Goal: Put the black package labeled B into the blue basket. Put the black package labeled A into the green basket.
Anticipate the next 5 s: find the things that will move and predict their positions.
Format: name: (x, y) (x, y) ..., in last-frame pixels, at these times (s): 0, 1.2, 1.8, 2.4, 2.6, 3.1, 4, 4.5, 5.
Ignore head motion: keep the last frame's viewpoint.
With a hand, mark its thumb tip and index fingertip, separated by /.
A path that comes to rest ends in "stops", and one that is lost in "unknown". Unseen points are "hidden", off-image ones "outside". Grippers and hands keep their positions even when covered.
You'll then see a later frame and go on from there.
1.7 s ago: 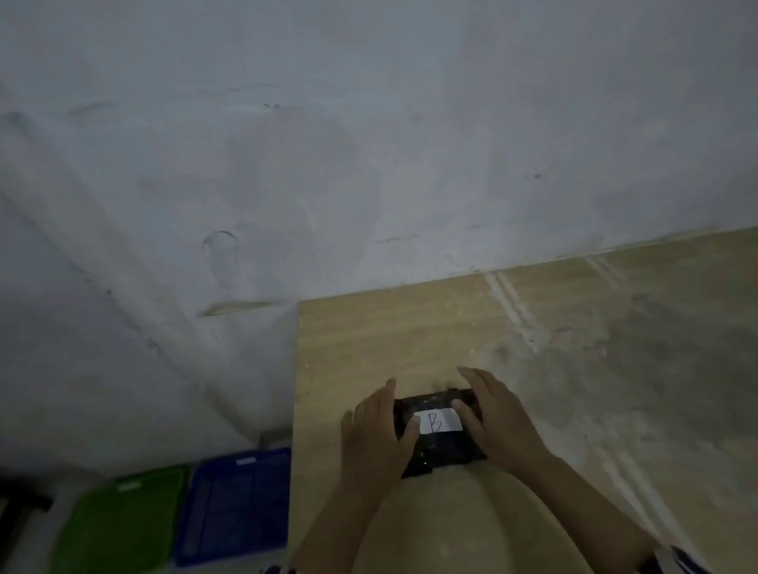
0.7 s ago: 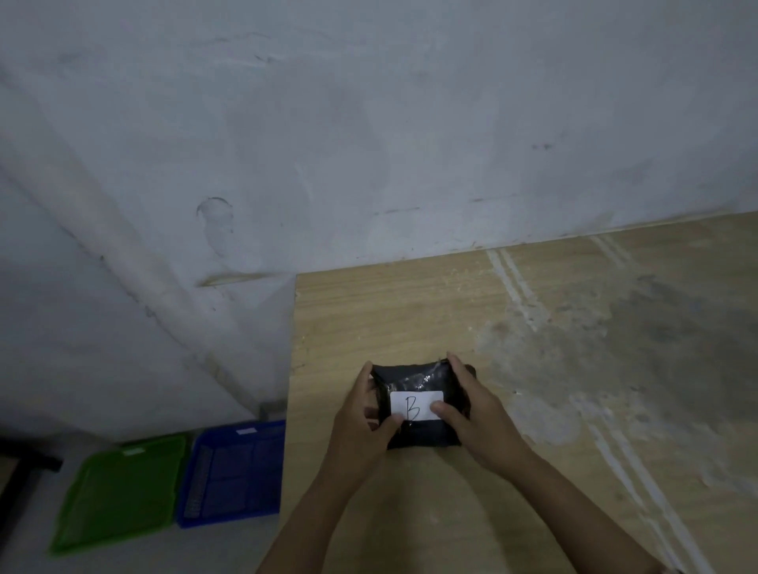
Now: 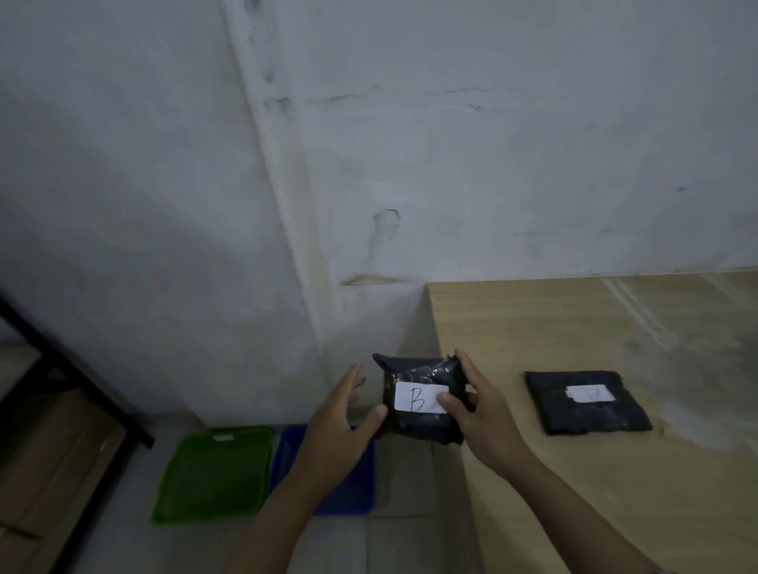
black package labeled B: (422, 399) (288, 426) (306, 463) (304, 455) stops
left hand: (383, 404)/(359, 354) (261, 426)/(263, 402) (285, 455)/(281, 436) (288, 455)/(280, 438) (288, 455)/(283, 437) (287, 455)/(282, 437) (230, 384)/(231, 355) (315, 384)/(306, 341) (452, 356)/(438, 309)
right hand: (439, 396)/(454, 345) (292, 421)/(308, 396) (309, 460)/(320, 441) (306, 451)/(313, 443) (305, 451)/(311, 445) (296, 456)/(308, 441) (263, 390)/(290, 369) (361, 379)/(384, 350) (529, 371)/(549, 342)

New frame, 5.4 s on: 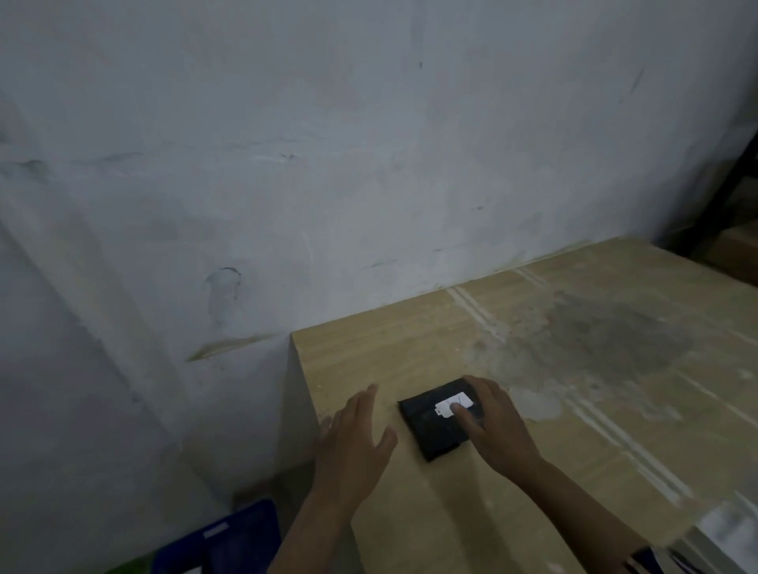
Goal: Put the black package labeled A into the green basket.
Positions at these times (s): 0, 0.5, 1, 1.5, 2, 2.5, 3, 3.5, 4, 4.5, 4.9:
black package labeled A: (445, 415) (452, 413) (457, 396) (478, 368) (489, 357) (476, 359) (440, 375) (382, 412) (298, 440) (59, 540) outside
left hand: (393, 417)/(374, 376) (434, 415)/(404, 396) (448, 414)/(401, 380) (464, 350)/(443, 309) (457, 344)/(459, 330) (463, 355)/(449, 329) (406, 375)/(395, 360) (322, 413)/(290, 378) (237, 445)/(193, 402) outside outside
right hand: (455, 401)/(462, 372) (471, 400)/(472, 377) (475, 383)/(470, 355) (478, 344)/(462, 322) (485, 343)/(493, 294) (487, 336)/(474, 326) (467, 344)/(463, 306) (422, 378)/(418, 347) (341, 399)/(337, 364) (124, 488)/(137, 438) (36, 531)/(56, 479)

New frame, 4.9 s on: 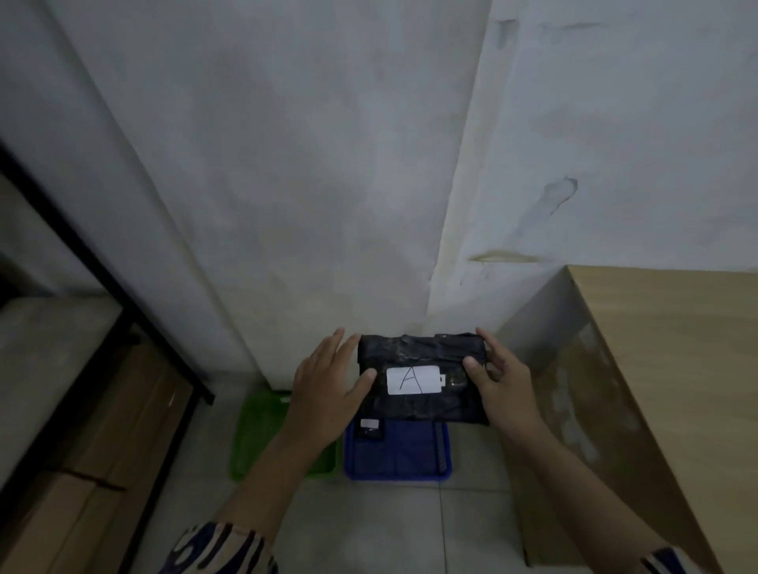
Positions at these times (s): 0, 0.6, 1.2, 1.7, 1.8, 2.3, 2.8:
black package labeled A: (422, 378) (310, 398) (288, 418) (278, 425) stops
left hand: (372, 364)/(357, 326) (279, 391)/(276, 367) (260, 415)/(257, 401) (257, 420)/(251, 405) (259, 420)/(255, 404) (258, 416)/(256, 403) (260, 421)/(260, 408)
right hand: (466, 357)/(472, 323) (339, 386)/(349, 365) (306, 409)/(313, 396) (291, 415)/(298, 403) (290, 415)/(297, 403) (286, 422)/(293, 411) (275, 430)/(290, 411)

